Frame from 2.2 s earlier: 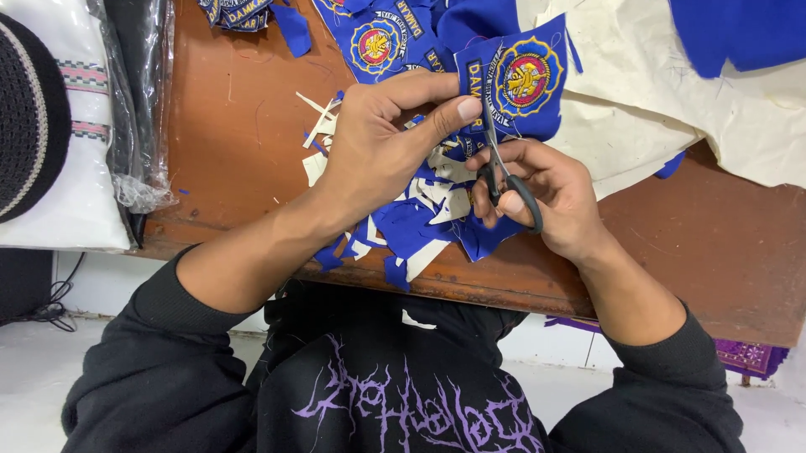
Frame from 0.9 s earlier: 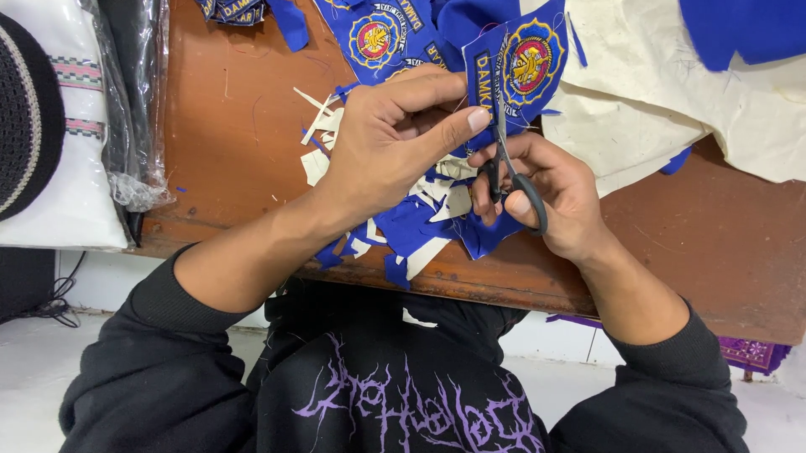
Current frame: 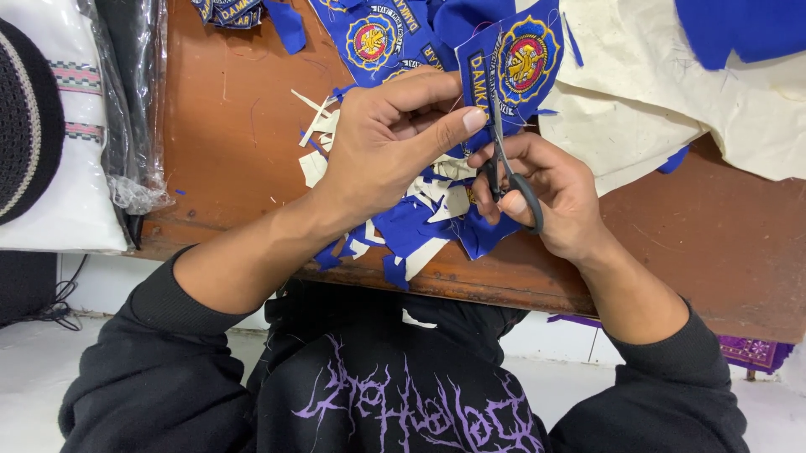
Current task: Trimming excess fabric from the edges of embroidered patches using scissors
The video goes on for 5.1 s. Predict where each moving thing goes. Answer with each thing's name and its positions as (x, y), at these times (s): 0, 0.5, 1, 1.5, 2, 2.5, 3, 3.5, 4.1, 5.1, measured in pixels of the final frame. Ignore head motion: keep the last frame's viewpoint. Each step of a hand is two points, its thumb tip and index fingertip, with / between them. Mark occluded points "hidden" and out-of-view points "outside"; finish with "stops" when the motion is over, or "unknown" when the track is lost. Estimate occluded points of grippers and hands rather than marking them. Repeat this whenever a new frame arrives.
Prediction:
blue embroidered DAMKAR patch: (515, 68) (520, 66) (526, 68) (524, 70) (524, 71) (524, 71) (528, 76) stops
left hand: (480, 116)/(478, 115) (482, 114)/(480, 116) (480, 116)/(474, 124) (482, 117)/(463, 131) (480, 119)/(469, 129) (481, 118)/(469, 131) (483, 123)/(480, 128) (483, 123)/(476, 132) (484, 126)/(488, 124) (486, 129)/(489, 127)

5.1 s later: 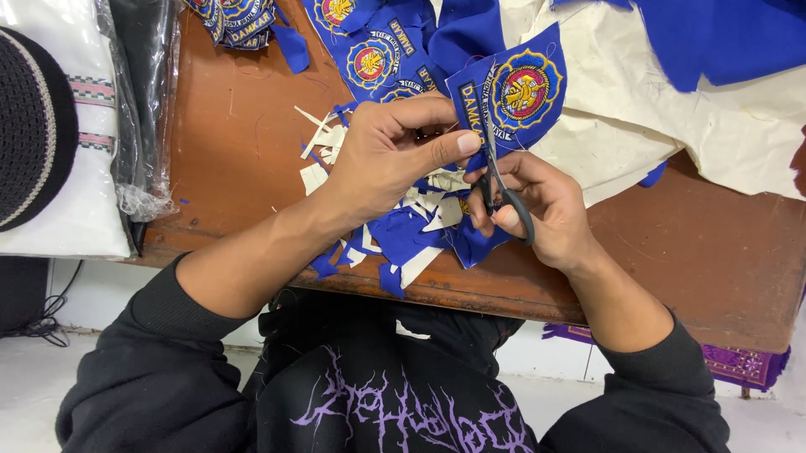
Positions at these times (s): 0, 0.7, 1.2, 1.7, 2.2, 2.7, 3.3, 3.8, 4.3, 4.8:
black-handled scissors: (494, 175) (494, 176) (492, 178) (491, 178) (491, 178) (493, 178) (492, 177) (478, 186) (487, 176) (493, 168)
blue embroidered DAMKAR patch: (514, 94) (513, 94) (511, 95) (511, 95) (508, 96) (510, 99) (509, 98) (495, 106) (494, 91) (485, 90)
left hand: (475, 140)/(479, 139) (475, 140)/(469, 146) (475, 144)/(469, 152) (476, 142)/(467, 161) (474, 143)/(469, 157) (476, 147)/(465, 162) (475, 144)/(461, 165) (458, 115)/(472, 103) (457, 111)/(441, 94) (466, 131)/(446, 102)
right hand: (496, 214)/(474, 184) (495, 216)/(475, 184) (497, 218)/(474, 185) (495, 217)/(475, 186) (494, 218)/(473, 185) (497, 218)/(475, 183) (494, 219)/(475, 185) (469, 216)/(474, 184) (478, 204)/(478, 171) (498, 206)/(473, 148)

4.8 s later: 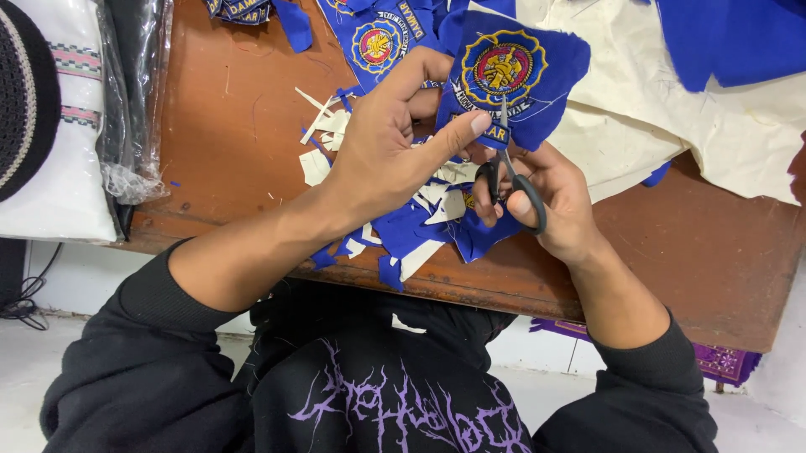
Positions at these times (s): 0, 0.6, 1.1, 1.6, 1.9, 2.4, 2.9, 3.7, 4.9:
black-handled scissors: (505, 161) (503, 163) (512, 179) (512, 182) (514, 182) (512, 183) (508, 184) (510, 189) (498, 190)
blue embroidered DAMKAR patch: (506, 78) (498, 82) (505, 104) (504, 108) (504, 109) (493, 112) (485, 116) (476, 126) (473, 99)
left hand: (484, 121)/(463, 89) (480, 123)/(454, 153) (484, 141)/(437, 176) (486, 146)/(456, 180) (487, 149)/(450, 183) (492, 152)/(475, 196) (486, 147)/(476, 181) (486, 148)/(475, 161) (500, 165)/(467, 45)
right hand: (510, 201)/(484, 140) (498, 208)/(490, 128) (503, 213)/(480, 167) (491, 211)/(482, 169) (495, 207)/(490, 179) (496, 206)/(495, 174) (488, 207)/(488, 177) (489, 208)/(487, 193) (479, 191)/(492, 155)

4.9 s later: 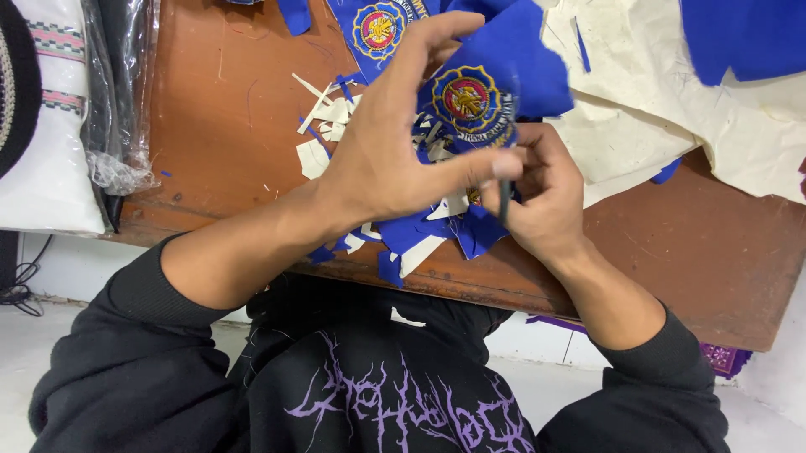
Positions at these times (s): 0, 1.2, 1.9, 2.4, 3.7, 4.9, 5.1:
black-handled scissors: (505, 186) (512, 159) (516, 152) (514, 161) (509, 174) stops
blue embroidered DAMKAR patch: (485, 91) (481, 102) (463, 84) (468, 88) (478, 107) (479, 115) (478, 114)
left hand: (512, 163)/(480, 30) (504, 131)/(480, 133) (476, 89)/(474, 85) (481, 89)/(480, 89) (491, 115)/(485, 102) (490, 124)/(476, 144) (489, 123)/(475, 146)
right hand: (484, 186)/(499, 149) (492, 188)/(491, 165) (492, 170)/(499, 146) (491, 182)/(496, 162) (485, 192)/(496, 163) (491, 195)/(494, 166) (492, 196)/(496, 169)

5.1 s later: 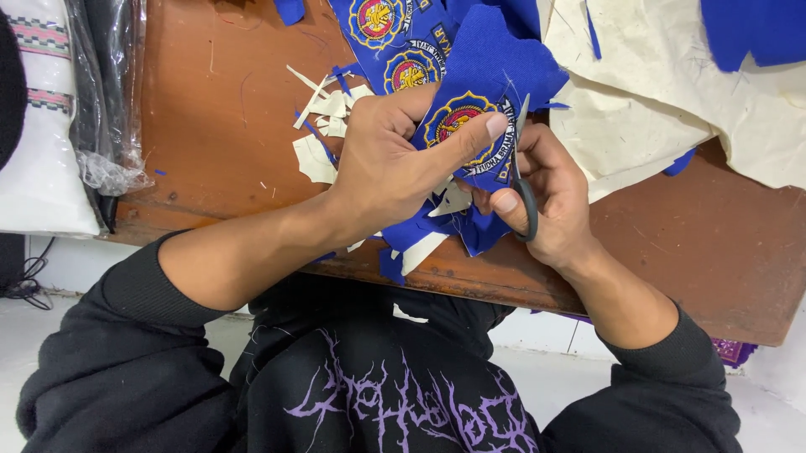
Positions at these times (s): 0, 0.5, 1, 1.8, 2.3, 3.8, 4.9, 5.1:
left hand: (494, 119)/(479, 143) (496, 118)/(475, 146) (494, 116)/(469, 149) (494, 111)/(472, 150) (492, 115)/(477, 132) (493, 108)/(468, 134) (497, 115)/(448, 153) (497, 114)/(449, 153)
right hand: (497, 195)/(502, 165) (495, 196)/(498, 162) (492, 196)/(500, 164) (500, 205)/(499, 172) (498, 209)/(496, 176) (506, 212)/(500, 179) stops

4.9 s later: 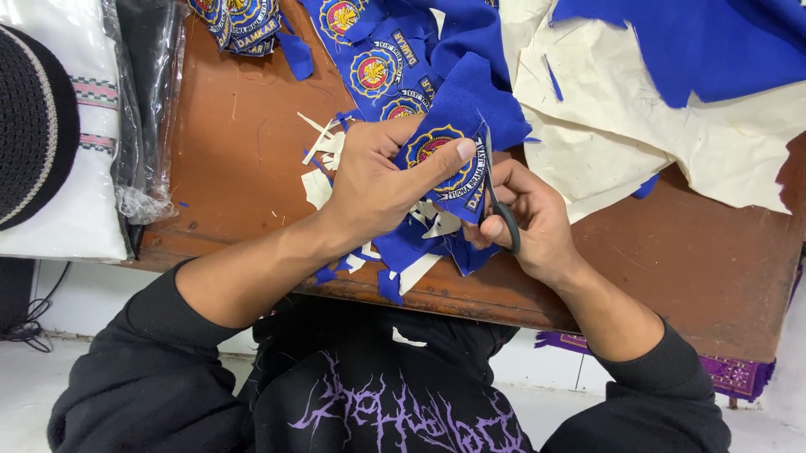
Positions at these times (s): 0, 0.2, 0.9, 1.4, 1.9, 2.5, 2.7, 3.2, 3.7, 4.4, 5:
left hand: (468, 144)/(431, 176) (468, 143)/(432, 175) (468, 141)/(438, 168) (469, 145)/(442, 170) (467, 144)/(438, 169) (465, 144)/(439, 166) (465, 146)/(442, 168) (464, 148)/(435, 172) (465, 149)/(433, 175) (469, 155)/(427, 180) (468, 156)/(446, 180)

